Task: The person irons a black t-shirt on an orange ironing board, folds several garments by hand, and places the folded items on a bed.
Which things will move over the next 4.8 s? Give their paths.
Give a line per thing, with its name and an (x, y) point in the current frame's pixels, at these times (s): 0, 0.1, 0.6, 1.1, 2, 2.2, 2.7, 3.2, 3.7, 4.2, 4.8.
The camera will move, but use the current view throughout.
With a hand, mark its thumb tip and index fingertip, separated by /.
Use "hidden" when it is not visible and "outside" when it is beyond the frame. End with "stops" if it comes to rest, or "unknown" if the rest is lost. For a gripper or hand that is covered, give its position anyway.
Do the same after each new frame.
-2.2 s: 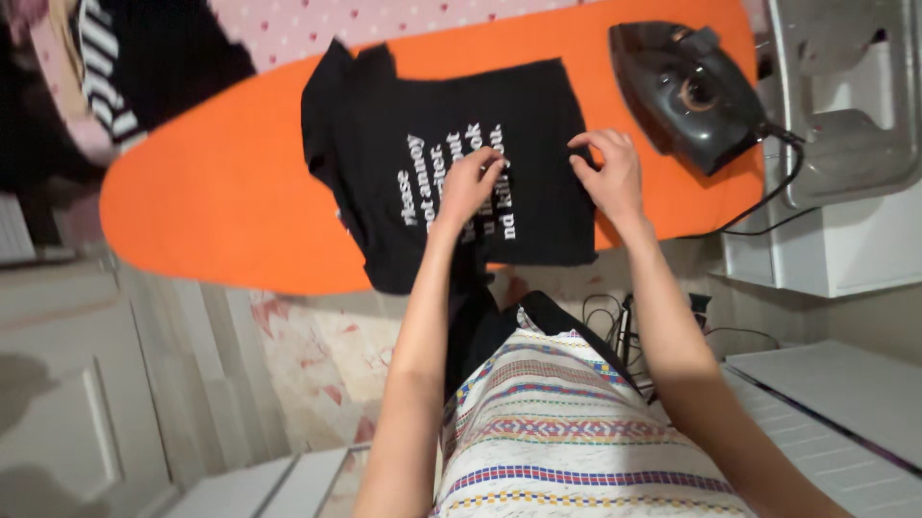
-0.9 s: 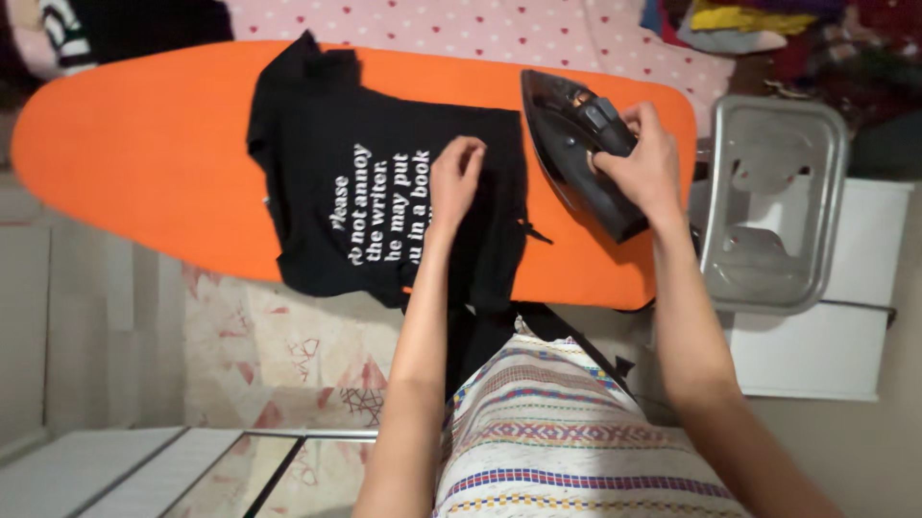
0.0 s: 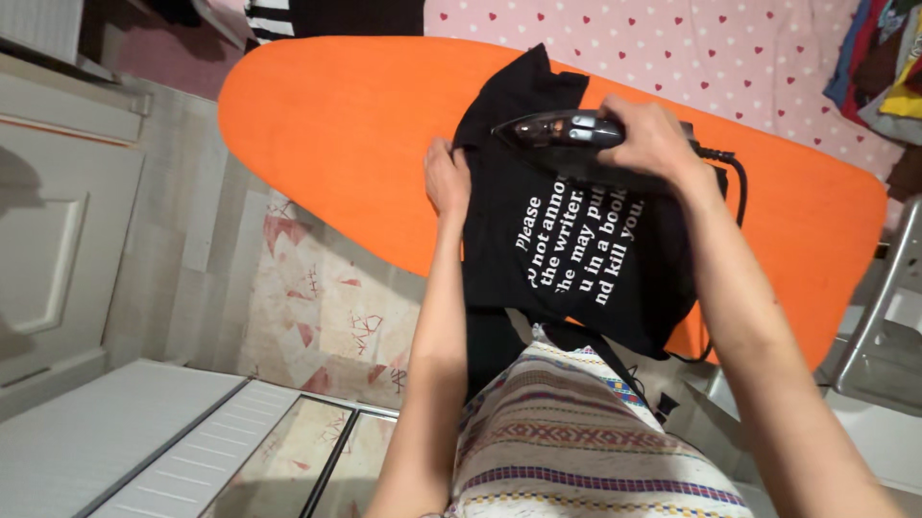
black steam iron: (588, 144) (594, 148) (564, 134) (571, 151) (603, 208) (614, 189) (611, 229) (637, 243) (676, 225) (663, 242) (665, 224)
black t-shirt with white text: (573, 223) (573, 226) (585, 218) (593, 226) (585, 241) stops
left hand: (458, 150)/(448, 145) (448, 142)/(440, 139) (455, 145)/(444, 142) (467, 157)/(458, 163) (501, 199)/(500, 178) (503, 218)/(503, 174) (493, 227)/(497, 169) (489, 228)/(501, 173) (541, 216)/(552, 173) (569, 184)/(587, 158) (555, 164)/(564, 137)
right hand: (605, 156)/(606, 117) (609, 163)/(606, 133) (579, 141)/(576, 121) (589, 155)/(583, 135) (629, 221)/(618, 183) (633, 202)/(631, 172) (627, 243)/(620, 210) (656, 258)/(649, 232) (692, 230)/(697, 204) (684, 252)/(685, 234) (690, 235)/(689, 214)

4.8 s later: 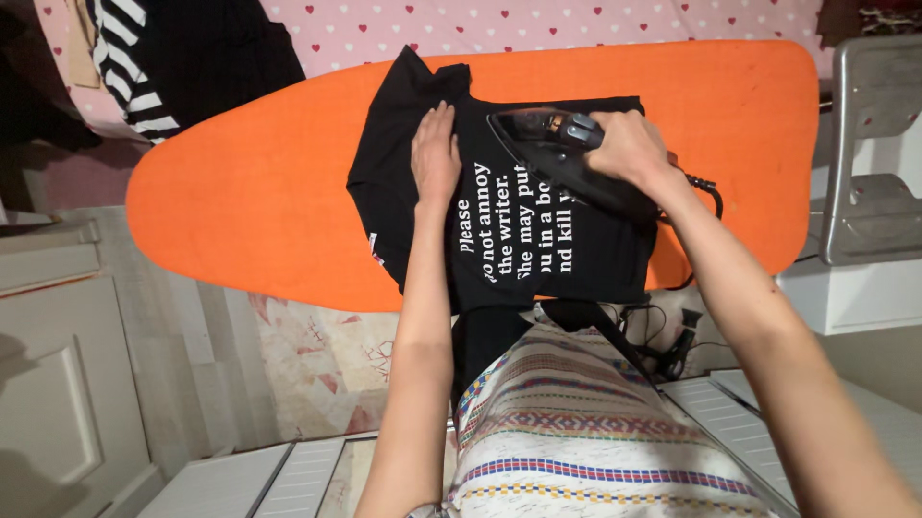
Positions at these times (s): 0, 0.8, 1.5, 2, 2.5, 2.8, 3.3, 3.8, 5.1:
black steam iron: (571, 155) (564, 149) (603, 161) (638, 167) (664, 168) (671, 165) (691, 159) (706, 156) (649, 147)
black t-shirt with white text: (501, 194) (501, 194) (501, 194) (501, 194) (509, 198) (510, 195) (508, 199) (507, 201) (573, 208)
left hand: (451, 137)/(447, 107) (453, 141)/(446, 108) (451, 137)/(445, 105) (464, 141)/(462, 106) (511, 145)/(509, 115) (521, 148)/(514, 114) (546, 148)/(537, 114) (565, 156)/(557, 122) (549, 197)/(542, 200)
right hand: (597, 157)/(591, 136) (588, 146)/(581, 123) (626, 160)/(625, 141) (656, 169)/(667, 153) (684, 167)/(696, 156) (696, 163)/(706, 152) (716, 153)/(725, 141) (731, 152)/(742, 140) (675, 148)/(648, 121)

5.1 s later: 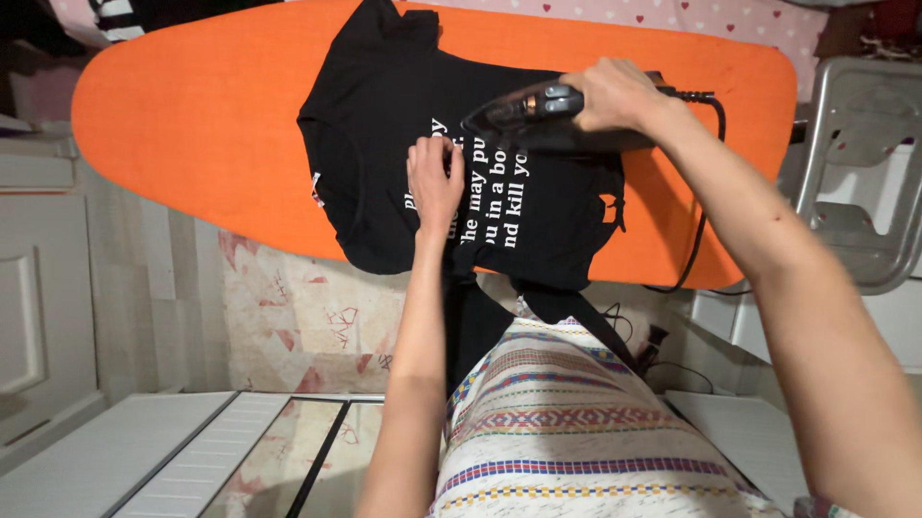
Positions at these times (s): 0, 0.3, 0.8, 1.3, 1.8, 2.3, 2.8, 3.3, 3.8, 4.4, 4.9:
black steam iron: (562, 115) (593, 118) (606, 89) (588, 86) (575, 77) (578, 78) (578, 79) (574, 79) (576, 82) (536, 100) (533, 98)
black t-shirt with white text: (461, 165) (461, 165) (461, 165) (461, 165) (463, 151) (454, 142) (438, 137) (441, 136) (436, 134) (432, 134) (424, 131)
left hand: (458, 150)/(451, 151) (475, 156)/(467, 151) (509, 177)/(490, 162) (539, 181)/(525, 173) (555, 175)/(545, 174) (610, 189)/(603, 177) (610, 195)/(604, 188) (555, 191)/(552, 198) (469, 217)/(470, 204) (452, 234)/(457, 235) (432, 201)/(433, 196)
right hand: (585, 118)/(564, 89) (619, 121)/(605, 108) (631, 80)/(614, 69) (612, 60)/(596, 55) (606, 56)/(577, 62) (605, 62)/(581, 62) (601, 72)/(582, 72) (602, 64)/(576, 69) (601, 58)/(573, 61) (554, 79)/(524, 87) (555, 78)/(527, 75)

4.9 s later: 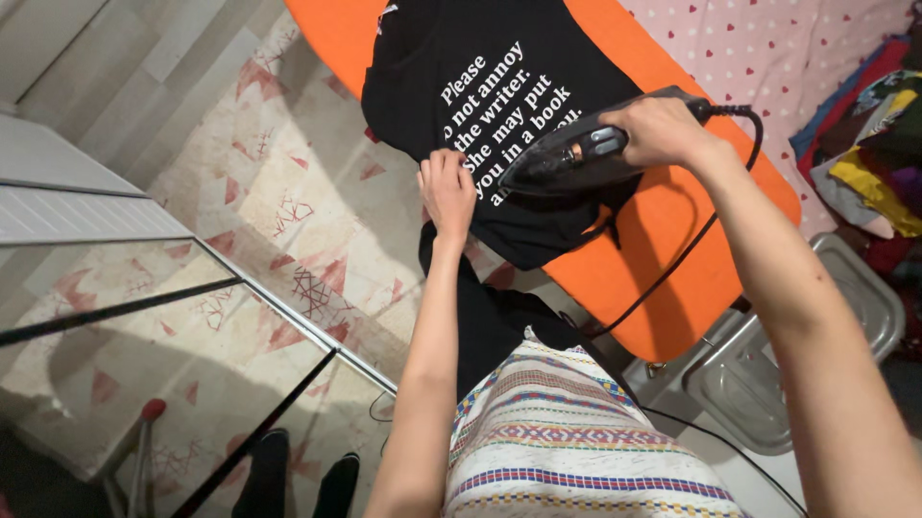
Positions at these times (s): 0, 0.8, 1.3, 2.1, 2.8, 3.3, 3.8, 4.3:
black steam iron: (598, 150) (563, 127) (541, 134) (538, 126) (510, 109) (517, 105) (507, 116) (512, 115)
black t-shirt with white text: (497, 108) (538, 130) (544, 134) (555, 133) (551, 130) (556, 131) (562, 131) (560, 137)
left hand: (460, 168)/(464, 164) (426, 108)/(392, 99) (384, 99)/(370, 83) (437, 80)/(420, 67) (418, 88)/(427, 52) (413, 80)/(407, 44) (414, 82)/(401, 76) (411, 78)/(397, 76)
right hand: (626, 147)/(607, 129) (575, 135)/(582, 115) (555, 144)/(563, 131) (553, 136)/(558, 119) (526, 116)/(528, 99) (530, 110)/(535, 97) (523, 123)/(523, 101) (528, 123)/(532, 106)

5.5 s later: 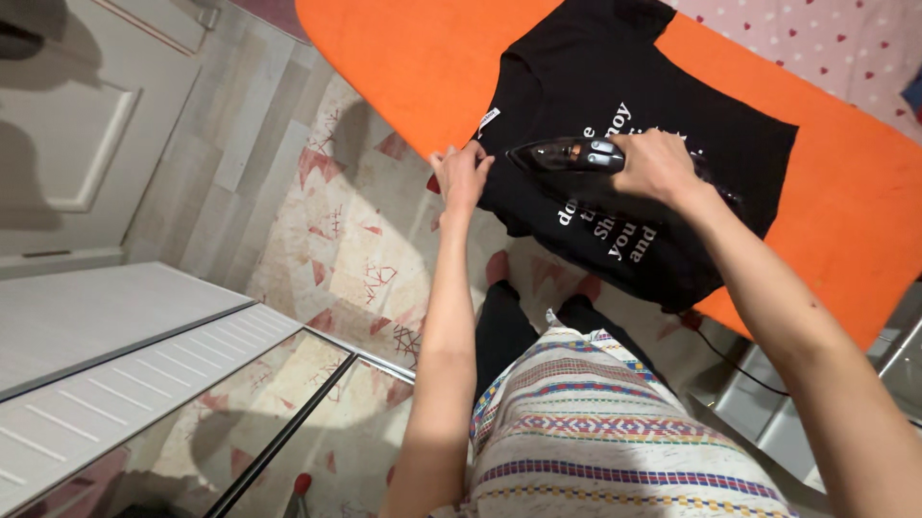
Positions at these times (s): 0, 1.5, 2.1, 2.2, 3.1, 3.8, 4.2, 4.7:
black steam iron: (596, 170) (560, 177) (544, 172) (551, 175) (545, 174) (619, 141) (607, 107) (598, 87)
left hand: (492, 159)/(482, 160) (444, 161)/(433, 145) (444, 149)/(438, 144) (449, 153)/(441, 147) (445, 154)/(439, 140) (521, 105)/(521, 82) (519, 80)/(522, 44) (512, 93)/(507, 42)
right hand: (616, 175)/(611, 150) (583, 177)/(575, 160) (566, 172)/(560, 154) (574, 177)/(564, 157) (566, 174)/(560, 156) (640, 146)/(646, 132) (632, 111)/(633, 91) (625, 89)/(624, 75)

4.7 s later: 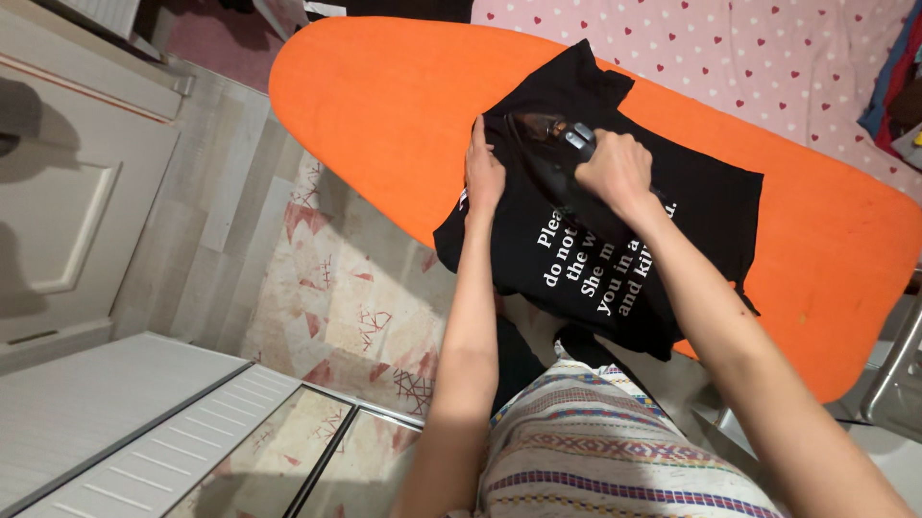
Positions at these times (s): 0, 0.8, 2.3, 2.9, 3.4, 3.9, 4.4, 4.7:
black steam iron: (569, 161) (579, 198) (590, 249) (589, 273) (594, 274) (624, 283) (648, 270) (637, 276)
black t-shirt with white text: (602, 219) (602, 219) (602, 219) (621, 222) (619, 227) (621, 237) stops
left hand: (487, 160)/(478, 114) (495, 179)/(492, 159) (491, 230)/(486, 206) (480, 228)/(477, 213) (493, 227)/(492, 215) (517, 232)/(520, 220) (520, 236)/(523, 226) (523, 238)/(525, 227)
right hand: (596, 163)/(594, 148) (607, 206)/(606, 187) (611, 253)/(608, 236) (614, 276)/(609, 259) (615, 279)/(608, 247) (642, 290)/(638, 271) (671, 280)/(666, 256) (658, 285)/(649, 266)

